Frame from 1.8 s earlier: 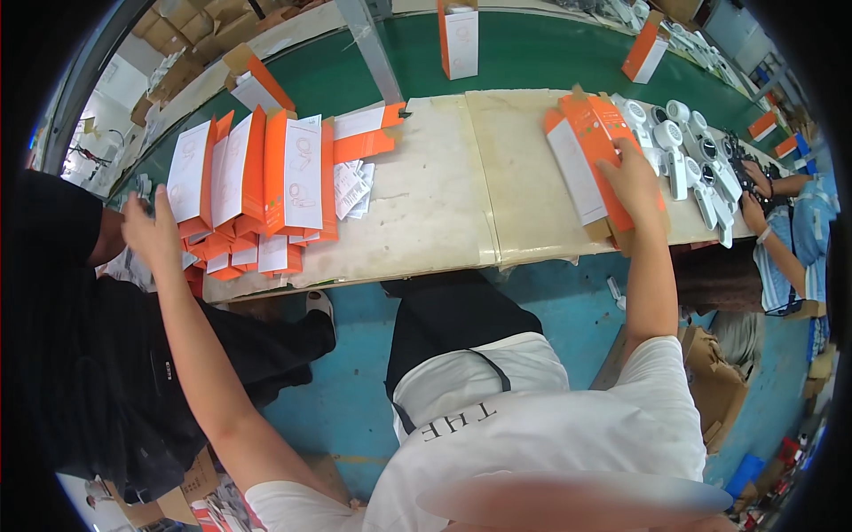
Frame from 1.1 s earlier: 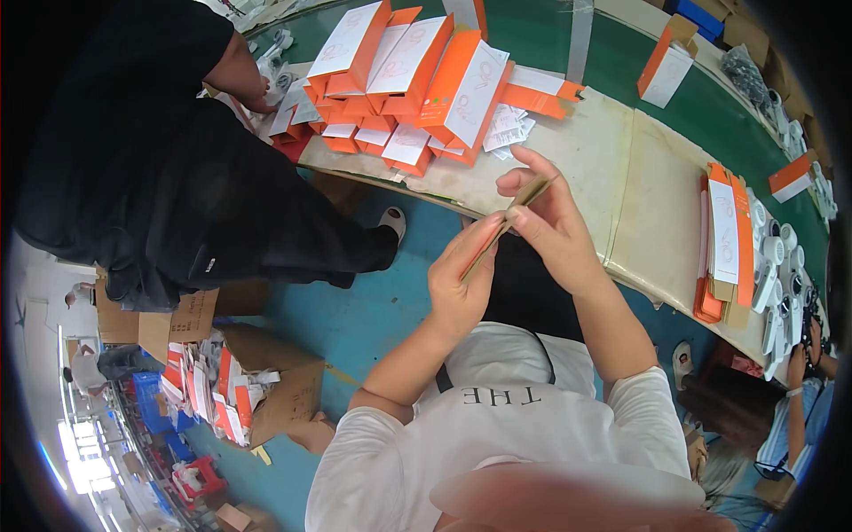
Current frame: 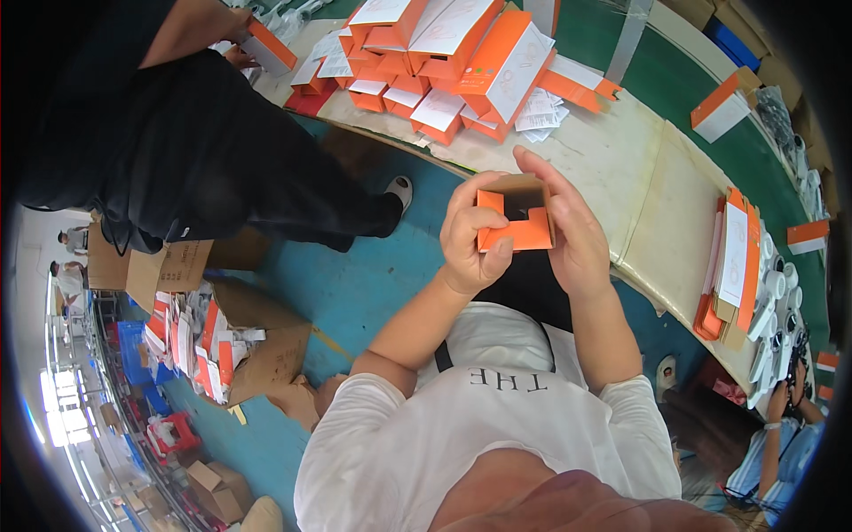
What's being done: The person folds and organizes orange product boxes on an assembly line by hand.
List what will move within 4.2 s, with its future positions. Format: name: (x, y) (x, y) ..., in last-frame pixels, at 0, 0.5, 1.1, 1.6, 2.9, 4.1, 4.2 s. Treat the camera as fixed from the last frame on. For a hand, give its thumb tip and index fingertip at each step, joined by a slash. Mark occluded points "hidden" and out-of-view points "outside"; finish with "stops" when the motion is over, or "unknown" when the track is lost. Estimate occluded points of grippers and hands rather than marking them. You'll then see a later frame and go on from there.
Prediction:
orange and white product box: (514, 215) (524, 213) (477, 215) (460, 238) (488, 218) (468, 115) (463, 91)
printed paper leaflet: hidden hidden (540, 111) (540, 114) (532, 227) hidden hidden
left hand: (523, 247)/(499, 215) (544, 253)/(520, 209) (449, 174)/(438, 153) (420, 192)/(446, 187) (438, 201)/(465, 192) (449, 201)/(430, 161) (436, 171)/(409, 128)
right hand: (562, 197)/(527, 158) (545, 218)/(523, 179) (549, 147)/(533, 123) (561, 129)/(561, 125) (553, 220)/(537, 196) (578, 111)/(581, 74) (572, 108)/(570, 71)

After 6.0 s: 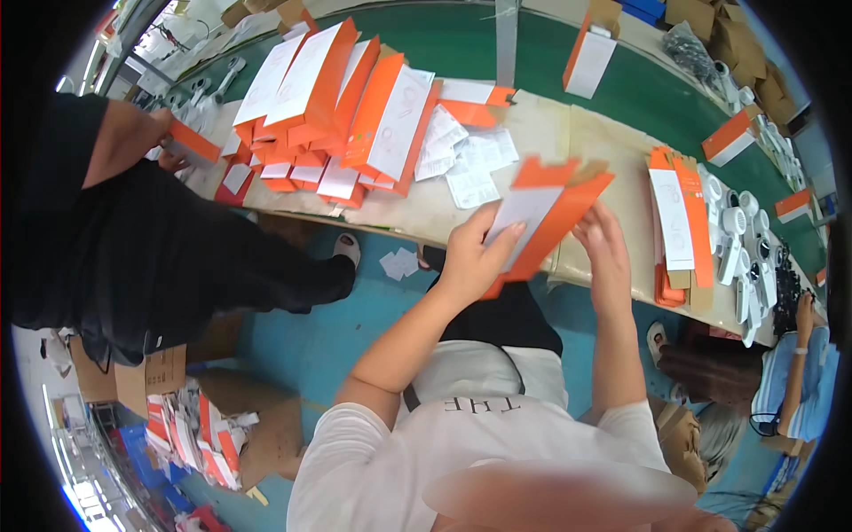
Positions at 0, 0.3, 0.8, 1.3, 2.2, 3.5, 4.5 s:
orange and white product box: (543, 219) (449, 280) (426, 279) (402, 294) (420, 284) (427, 281) (230, 54)
left hand: (518, 229)/(517, 208) (482, 301)/(505, 287) (437, 299)/(398, 239) (440, 310)/(413, 283) (456, 293)/(409, 263) (380, 277)/(403, 260) (237, 97)/(189, 89)
right hand: (589, 234)/(583, 205) (515, 241)/(488, 193) (460, 251)/(437, 218) (443, 261)/(420, 215) (435, 293)/(407, 245) (449, 294)/(422, 279) (633, 169)/(657, 138)

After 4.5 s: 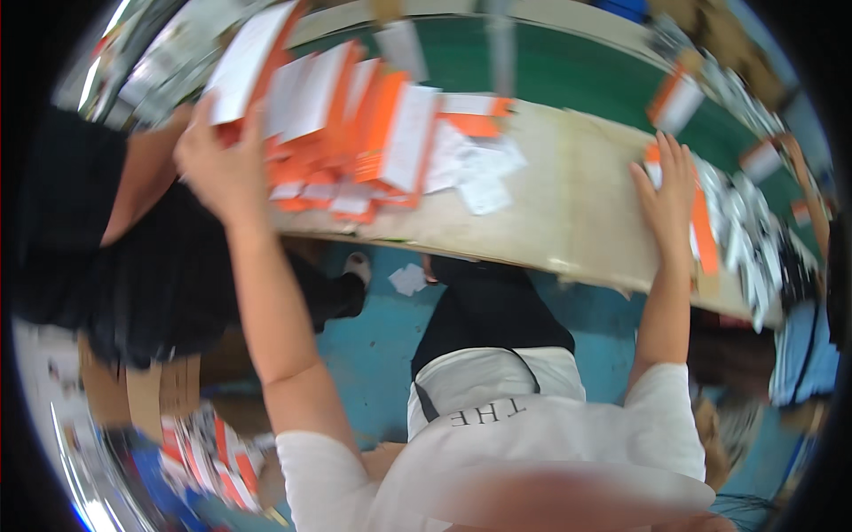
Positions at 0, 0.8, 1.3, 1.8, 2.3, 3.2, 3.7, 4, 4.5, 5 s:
orange and white product box: (253, 66) (256, 140) stops
orange and white product box: (690, 213) (709, 181) (511, 252) (451, 303) (449, 296) (452, 302) (448, 291) (441, 303) (418, 284) (437, 286)
printed paper leaflet: hidden hidden hidden hidden hidden hidden hidden (455, 157) (503, 184) hidden
left hand: (262, 108)/(215, 98) (455, 228)/(441, 199) (489, 274)/(489, 242) (498, 331)/(490, 301) (441, 297)/(410, 262) (488, 324)/(450, 296) (489, 310)/(439, 276) (366, 265)/(367, 252) (370, 271)/(393, 255) (381, 273)/(408, 260)
right hand: (637, 170)/(658, 140) (728, 228)/(731, 211) (543, 226)/(532, 192) (485, 281)/(463, 250) (482, 283)/(458, 228) (480, 293)/(445, 262) (467, 272)/(433, 238) (479, 153)/(460, 136) (503, 176)/(486, 162) (475, 328)/(441, 296)

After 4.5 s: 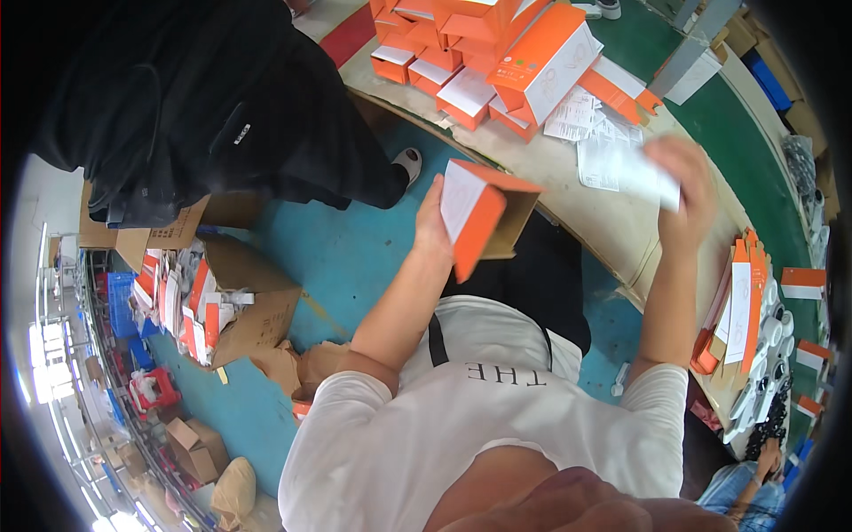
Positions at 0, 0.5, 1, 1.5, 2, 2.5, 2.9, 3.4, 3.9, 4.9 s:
orange and white product box: (482, 215) (504, 228) (578, 143) outside outside outside hidden hidden hidden hidden
orange and white product box: hidden hidden (759, 340) (741, 301) (642, 251) (537, 252) (543, 245) (536, 257) (531, 244) (477, 214)
printed paper leaflet: hidden hidden hidden hidden hidden hidden hidden hidden (601, 177) (553, 267)
left hand: (438, 177)/(470, 173) (454, 186)/(484, 186) (508, 206)/(532, 192) outside (625, 265)/(626, 179) (549, 288)/(581, 259) (528, 243)/(516, 178) (558, 298)/(528, 249) (563, 290)/(538, 240) (438, 190)/(464, 186)
right hand: (643, 169)/(639, 146) (546, 301)/(535, 252) (660, 151)/(667, 111) (727, 301)/(748, 292) (699, 269)/(704, 237) (581, 250)/(580, 182) (604, 249)/(579, 187) (554, 250)/(543, 237) (539, 246)/(528, 194) (591, 273)/(581, 258)

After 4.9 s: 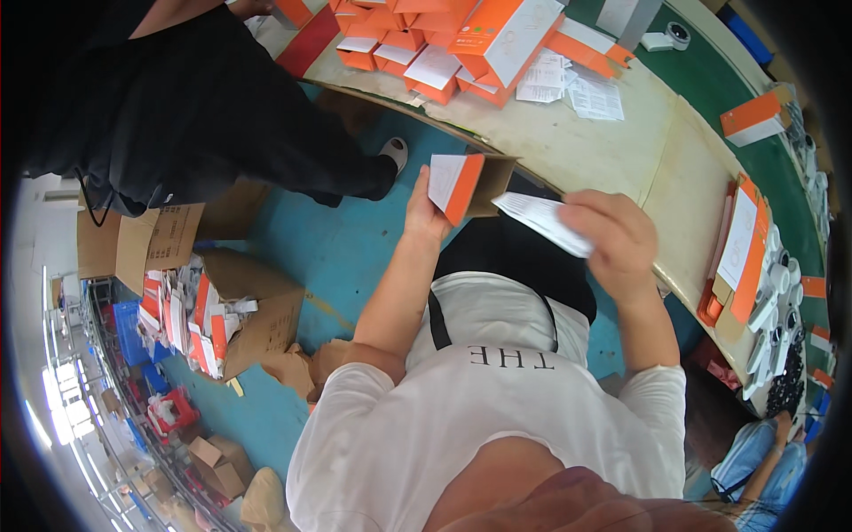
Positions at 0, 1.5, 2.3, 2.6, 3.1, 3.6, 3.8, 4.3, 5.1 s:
orange and white product box: (466, 186) outside outside outside outside outside outside hidden hidden
orange and white product box: (743, 246) (743, 246) (743, 246) (743, 246) (770, 243) (595, 188) (553, 216) (536, 198) (537, 209)
left hand: (424, 166)/(450, 160) outside (338, 16)/outside (407, 80)/(387, 50) (562, 196)/(569, 178) (575, 210)/(590, 177) (557, 251)/(596, 231) (524, 201)/(509, 139) (561, 260)/(536, 203)
right hand: (584, 226)/(571, 210) (674, 70)/(675, 67) (784, 304)/(788, 300) (773, 235)/(786, 224) (757, 268)/(773, 250) (621, 185)/(627, 139) (598, 225)/(611, 147) (589, 204)/(572, 142) (564, 220)/(550, 176)

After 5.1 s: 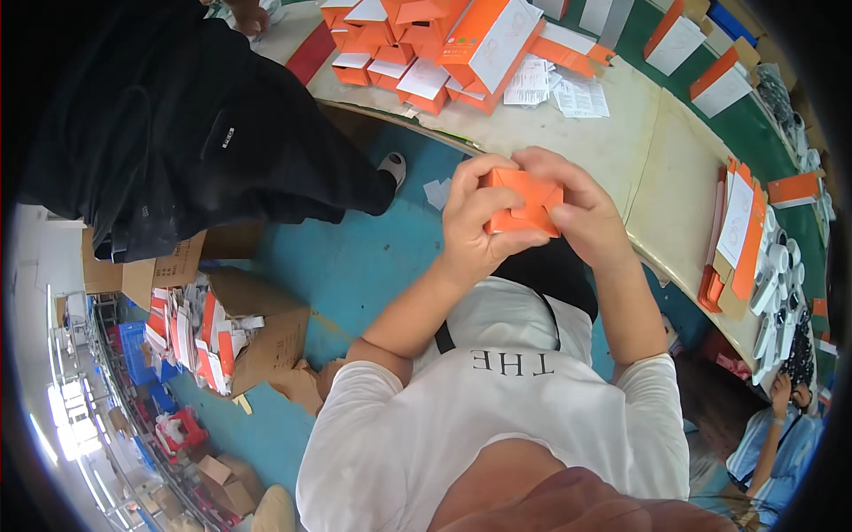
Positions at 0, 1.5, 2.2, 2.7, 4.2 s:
orange and white product box: (522, 203) (457, 222) (483, 191) (498, 206) outside
orange and white product box: hidden hidden hidden (739, 211) (787, 200)
printed paper leaflet: hidden (588, 77) (606, 106) hidden hidden
left hand: (549, 250)/(520, 197) (408, 178)/(437, 171) (451, 177)/(468, 168) (438, 178)/(464, 169) (533, 150)/(540, 108)
right hand: (548, 211)/(530, 171) (617, 194)/(578, 200) (625, 124)/(625, 108) (544, 224)/(524, 209) (775, 256)/(785, 242)

